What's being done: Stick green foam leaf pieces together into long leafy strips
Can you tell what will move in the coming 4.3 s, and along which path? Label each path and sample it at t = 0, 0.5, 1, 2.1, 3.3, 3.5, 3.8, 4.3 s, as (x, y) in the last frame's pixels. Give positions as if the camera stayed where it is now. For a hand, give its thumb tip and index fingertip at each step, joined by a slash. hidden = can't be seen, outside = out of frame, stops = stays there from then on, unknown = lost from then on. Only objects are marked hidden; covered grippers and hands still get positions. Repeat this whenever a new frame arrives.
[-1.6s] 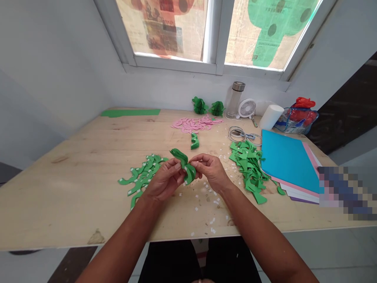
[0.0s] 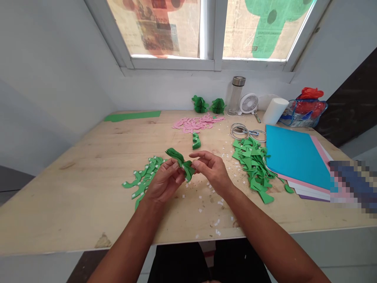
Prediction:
left hand: (180, 164)/(181, 165) (180, 165)/(183, 165) (180, 166)/(185, 165) (185, 169)/(186, 170) (187, 168)/(187, 168) (185, 165)/(185, 167) (184, 162)/(182, 165) (184, 162)/(181, 165)
right hand: (193, 163)/(190, 158) (191, 167)/(192, 160) (192, 166)/(192, 168) (193, 173)/(195, 175) (197, 172)/(197, 176) (197, 172)/(197, 176) (197, 170)/(196, 173) (205, 158)/(203, 159)

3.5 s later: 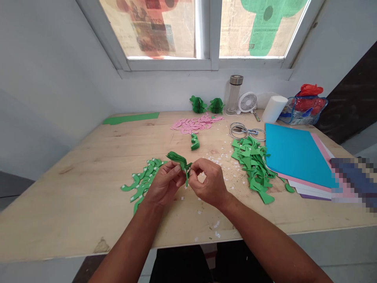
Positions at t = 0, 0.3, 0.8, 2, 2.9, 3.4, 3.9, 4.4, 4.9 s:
layered wavy green foam leaf strip: (183, 163) (182, 161) (182, 161) (190, 159) stops
left hand: (182, 167)/(182, 169) (181, 164)/(180, 167) (180, 164)/(178, 167) (188, 165)/(188, 168) (187, 164)/(186, 167) (187, 165)/(187, 167) (187, 164)/(186, 166) (184, 163)/(184, 165) (189, 165)/(183, 159)
right hand: (194, 174)/(194, 177) (194, 171)/(193, 175) (202, 160)/(200, 160) (193, 169)/(192, 168) (191, 169)/(188, 166) (191, 165)/(191, 169) (191, 163)/(191, 168) stops

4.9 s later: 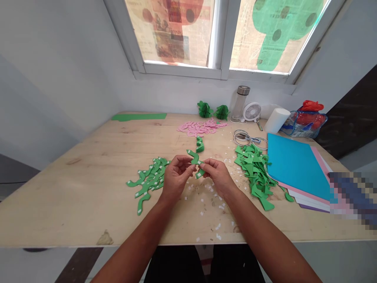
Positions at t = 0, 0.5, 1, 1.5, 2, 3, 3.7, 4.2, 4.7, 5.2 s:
layered wavy green foam leaf strip: (196, 161) (197, 161) (199, 157) (198, 157) (200, 156) stops
left hand: (197, 166)/(191, 161) (196, 165)/(191, 158) (201, 170)/(199, 171) (200, 169)/(198, 170) (201, 170)/(197, 166) (200, 169)/(199, 169) (199, 169)/(199, 166) (197, 169)/(197, 171) stops

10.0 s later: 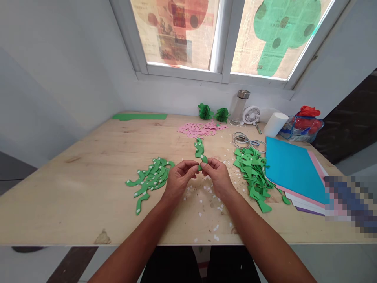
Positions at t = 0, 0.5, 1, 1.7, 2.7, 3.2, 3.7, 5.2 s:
left hand: (199, 168)/(199, 166) (202, 172)/(202, 166) (201, 172)/(201, 166) (199, 169)/(199, 168) (196, 169)/(196, 172) (194, 169)/(194, 174) (194, 167)/(194, 174) (199, 170)/(199, 169)

